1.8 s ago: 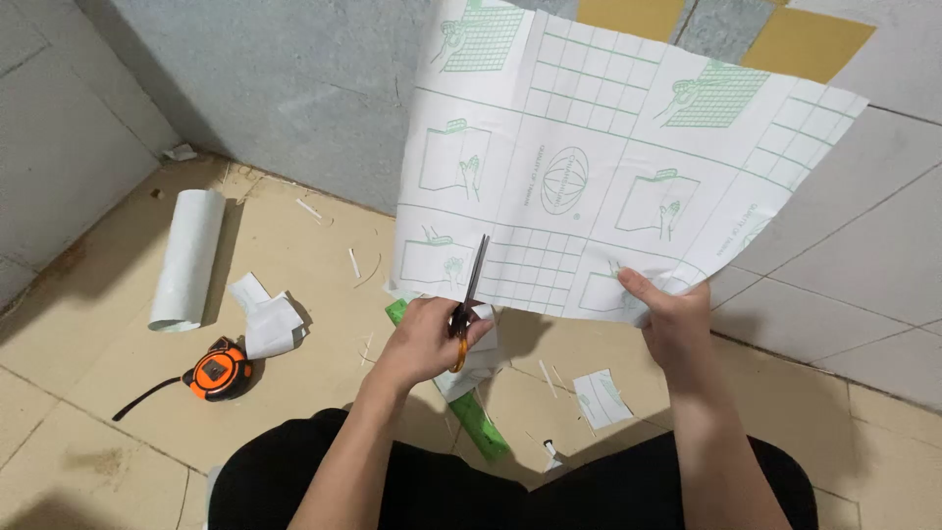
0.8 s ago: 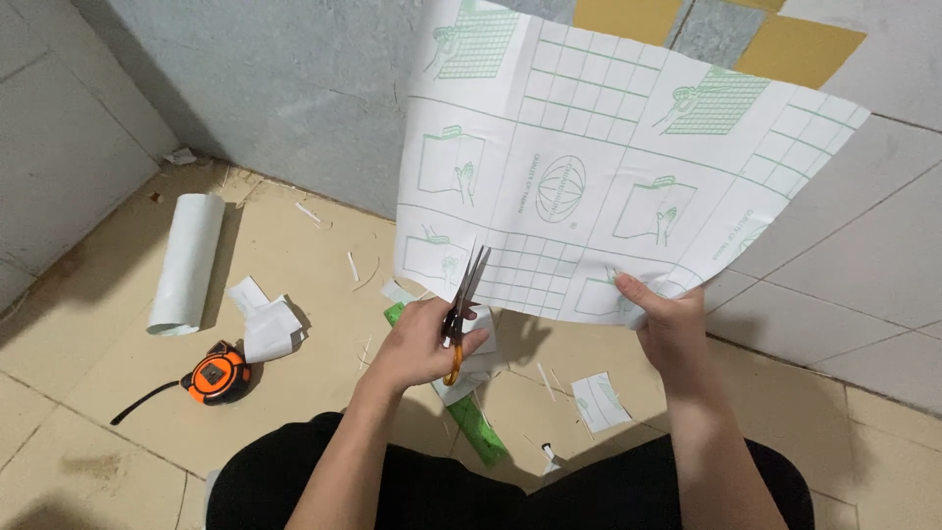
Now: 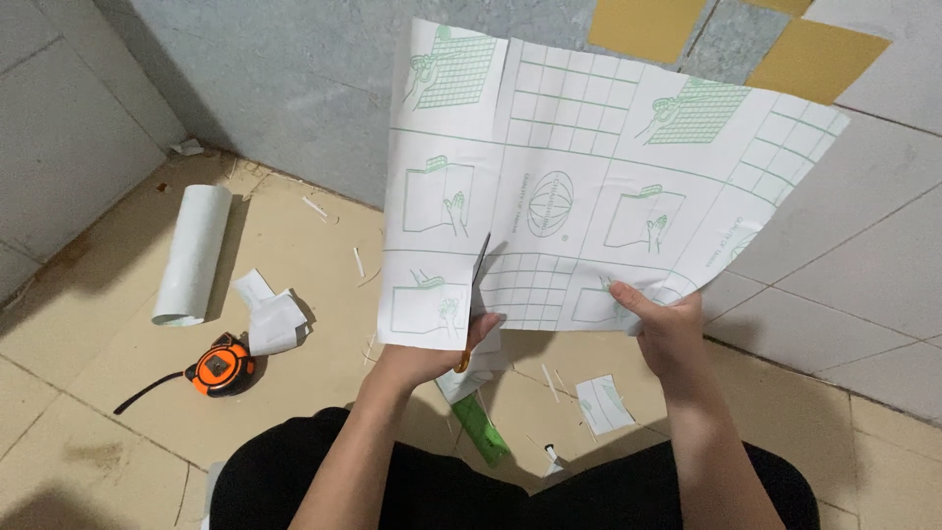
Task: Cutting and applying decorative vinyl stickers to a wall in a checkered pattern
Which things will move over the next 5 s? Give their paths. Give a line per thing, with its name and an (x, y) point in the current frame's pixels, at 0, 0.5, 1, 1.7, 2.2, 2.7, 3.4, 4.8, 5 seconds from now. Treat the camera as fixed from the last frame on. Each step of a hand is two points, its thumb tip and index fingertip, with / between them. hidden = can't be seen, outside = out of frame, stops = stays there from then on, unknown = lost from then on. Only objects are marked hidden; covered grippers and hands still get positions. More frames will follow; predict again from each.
orange-handled scissors: (473, 305) (478, 285) (463, 296) (463, 292) (466, 288) (461, 259) (457, 257) (447, 227) (444, 221)
large vinyl sheet with green-printed backing: (592, 199) (593, 202) (566, 215) (559, 223) (564, 224) (552, 238) (552, 247) (560, 260) (564, 235)
left hand: (495, 333)/(476, 301) (496, 322)/(467, 355) (488, 319)/(467, 312) (484, 315)/(466, 303) (481, 312)/(466, 297) (474, 325)/(464, 304) (471, 303)/(464, 279) (460, 292)/(459, 260) (462, 293)/(461, 261)
right hand: (607, 302)/(651, 253) (614, 297)/(662, 244) (595, 304)/(650, 252) (585, 308)/(646, 262) (591, 315)/(650, 266) (577, 313)/(638, 265) (555, 307)/(618, 283) (561, 326)/(597, 315) (588, 282)/(666, 257)

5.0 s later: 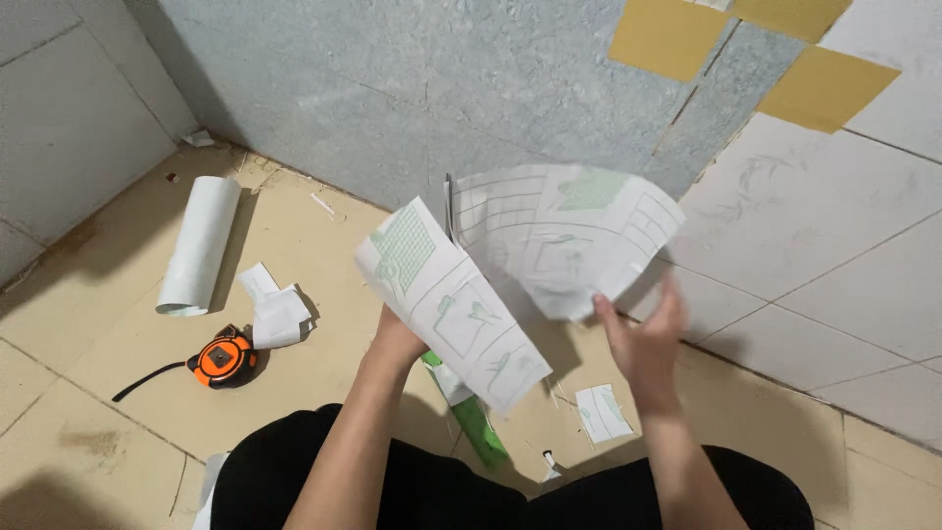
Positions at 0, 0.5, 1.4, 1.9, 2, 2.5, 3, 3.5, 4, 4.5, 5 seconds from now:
orange-handled scissors: (449, 215) (464, 208) (437, 325) (487, 329) (499, 330) (511, 330) (531, 366) (529, 356) (503, 350) (518, 345) (523, 336)
large vinyl sheet with green-printed backing: (565, 236) (508, 294) stops
small cut vinyl piece with green-printed backing: (452, 305) (467, 316) (543, 342) (570, 328) (576, 326) (593, 295) (659, 279) (650, 276) (687, 283) (636, 281) (628, 279)
left hand: (463, 288)/(463, 256) (467, 296)/(470, 263) (469, 343)/(465, 301) (519, 352)/(508, 321) (531, 361)/(519, 329) (546, 354)/(526, 326) (561, 386)/(520, 376) (550, 388)/(529, 327) (518, 391)/(506, 347) (539, 380)/(525, 328) (542, 372)/(523, 324)
right hand: (588, 283)/(662, 261) (442, 407)/(487, 304) (571, 341)/(561, 353) (620, 310)/(597, 322) (624, 306)/(599, 319) (563, 320)/(576, 303) (615, 299)/(630, 292) (593, 295)/(619, 283) (634, 282)/(669, 271) (580, 301)/(606, 282) (570, 304)/(592, 285)

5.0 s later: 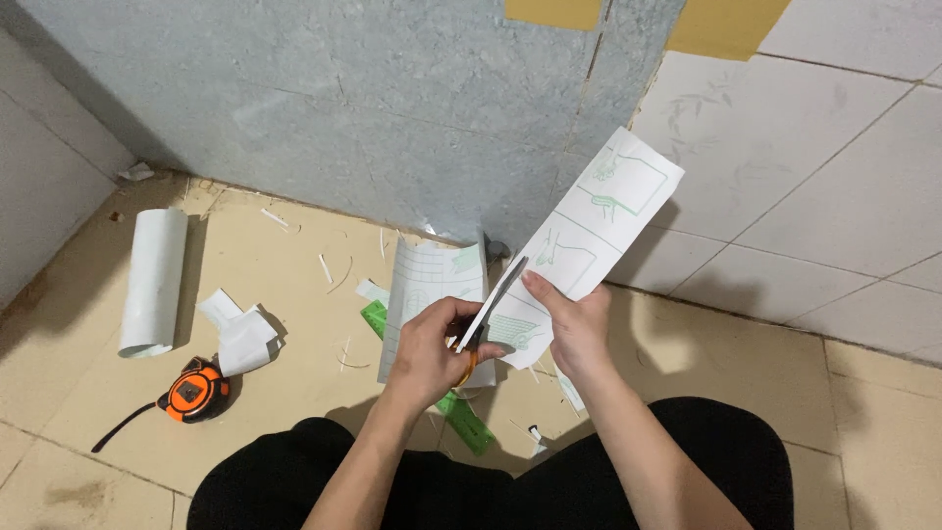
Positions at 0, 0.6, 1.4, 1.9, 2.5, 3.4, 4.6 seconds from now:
orange-handled scissors: (480, 325) (477, 319) (476, 318) (477, 317) (478, 321) (469, 316) (439, 314)
small cut vinyl piece with green-printed backing: (580, 247) (567, 253) (565, 258) (559, 251) (555, 271) (530, 286) (499, 294)
left hand: (504, 358)/(479, 312) (503, 357)/(475, 309) (502, 350)/(475, 307) (505, 348)/(478, 305) (496, 345)/(479, 311) (497, 344)/(468, 305) (470, 340)/(450, 302)
right hand: (523, 284)/(546, 260) (511, 292)/(533, 263) (514, 292)/(530, 263) (525, 283)/(534, 260) (531, 273)/(544, 255) (506, 292)/(519, 276) (496, 294)/(493, 274)

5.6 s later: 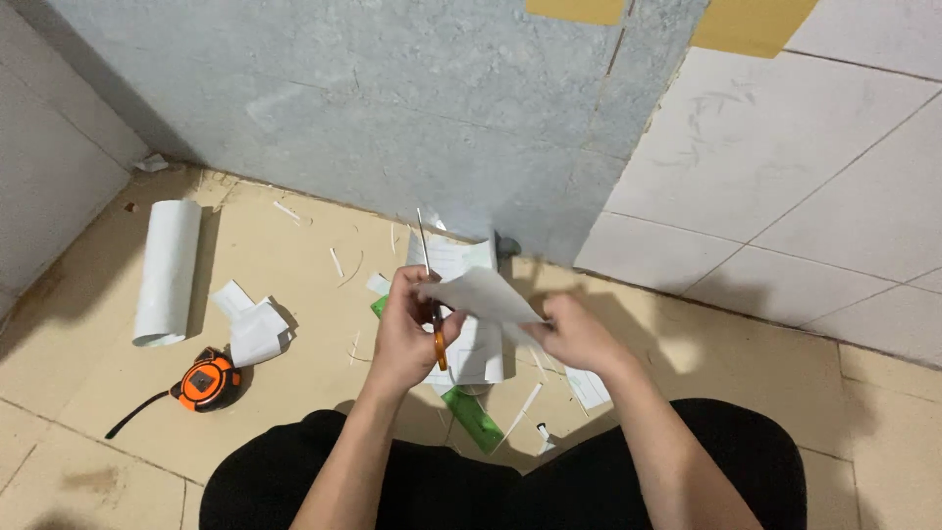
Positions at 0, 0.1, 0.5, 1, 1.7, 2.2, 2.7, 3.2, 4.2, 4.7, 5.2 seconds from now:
orange-handled scissors: (436, 309) (436, 313) (417, 295) (441, 310) (447, 352) (450, 347) (451, 345) (448, 347) (452, 349) (455, 347) (439, 324)
small cut vinyl piece with green-printed backing: (486, 299) (479, 312) (490, 258) (530, 327) (547, 321) (543, 329) (540, 326) (528, 327) (517, 338) (516, 342) (524, 367)
left hand: (465, 317)/(434, 285) (462, 318)/(430, 281) (441, 294)/(423, 277) (471, 329)/(448, 292) (436, 392)/(457, 352) (441, 382)/(463, 340) (446, 382)/(466, 339) (443, 382)/(465, 343) (446, 376)/(460, 354) (448, 374)/(445, 366) (464, 336)/(454, 306)
right hand: (526, 332)/(538, 337) (547, 321)/(505, 303) (571, 284)/(548, 242) (521, 320)/(520, 279) (545, 308)/(543, 256) (534, 319)/(536, 265) (540, 317)/(541, 262) (529, 321)/(528, 267) (516, 335)/(512, 274) (512, 336)/(509, 272) (506, 320)/(505, 265)

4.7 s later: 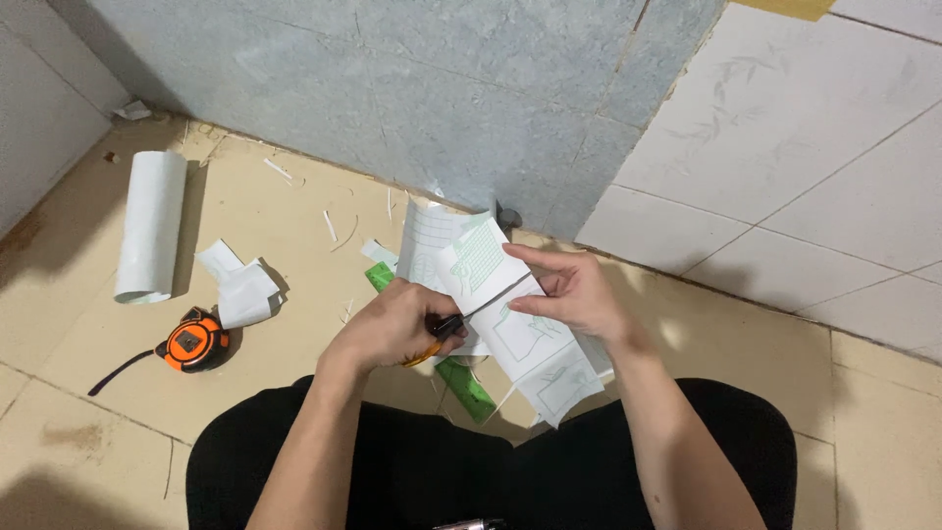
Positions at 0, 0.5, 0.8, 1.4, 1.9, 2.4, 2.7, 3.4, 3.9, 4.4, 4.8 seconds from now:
orange-handled scissors: (458, 321) (442, 297) (429, 283) (408, 309) (440, 317) (441, 320) (444, 326) stops
small cut vinyl piece with green-printed backing: (520, 319) (526, 345) (503, 317) (533, 259) (512, 275) (509, 279) (511, 276) (507, 277) (502, 283) (498, 285) (494, 288)
vinyl square with green grid print: hidden (481, 238) (468, 238) (461, 271) stops
left hand: (450, 349)/(446, 340) (468, 310)/(457, 279) (454, 291)/(436, 262) (426, 330)/(429, 301) (429, 358)/(447, 332) (432, 361)/(454, 333) (433, 365)/(448, 348) (432, 363)/(455, 342) stops
right hand: (516, 312)/(516, 247) (509, 296)/(511, 240) (493, 300)/(511, 218) (527, 273)/(565, 190) (511, 301)/(521, 226) (509, 306)/(516, 231) (508, 303)/(515, 227) (507, 303)/(515, 229) (501, 310)/(508, 233) (499, 314)/(505, 235) (495, 316)/(499, 237)

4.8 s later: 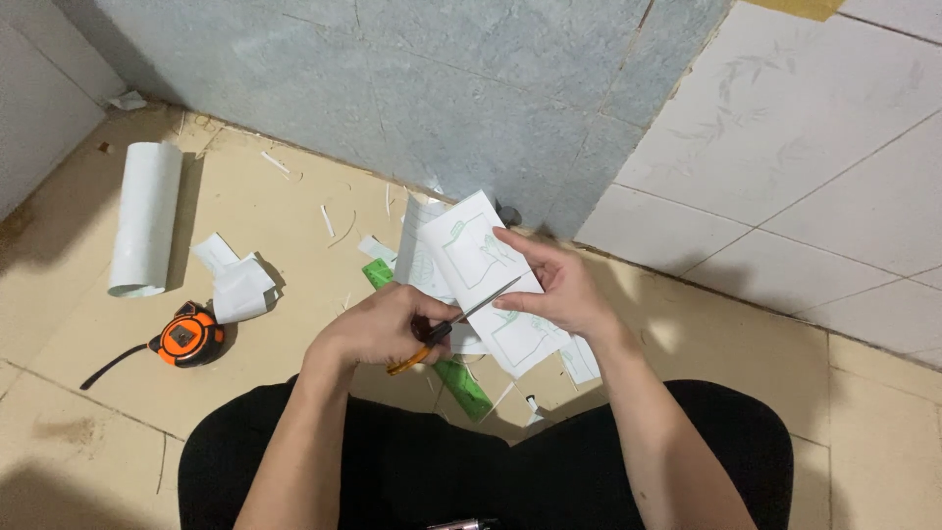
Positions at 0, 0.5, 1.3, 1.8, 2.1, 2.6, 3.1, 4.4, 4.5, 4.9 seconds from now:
orange-handled scissors: (450, 324) (448, 326) (424, 318) (444, 320) (447, 290) (474, 275) (464, 311) (446, 266) (454, 269) (466, 290)
small cut vinyl piece with green-printed backing: (495, 283) (468, 257) (510, 313) (519, 273) (519, 268) (510, 276) (517, 301) (500, 260) (509, 257) (554, 238)
vinyl square with green grid print: (462, 266) (462, 266) (462, 266) (453, 270) (446, 230) (465, 220) stops
left hand: (435, 364)/(458, 338) (441, 361)/(446, 345) (432, 338)/(441, 318) (447, 342)/(445, 323) (456, 305)/(448, 286) (498, 289)/(462, 248) (502, 307)/(492, 250) (469, 267)/(427, 219) (479, 271)/(432, 218) (470, 329)/(485, 284)
right hand: (496, 311)/(501, 232) (490, 317)/(495, 237) (493, 295)/(517, 209) (526, 250)/(539, 231) (536, 243)/(543, 238) (515, 252)/(526, 261) (586, 243)/(517, 269) (523, 246)/(524, 241) (521, 246)/(522, 240) (563, 231)/(574, 227)

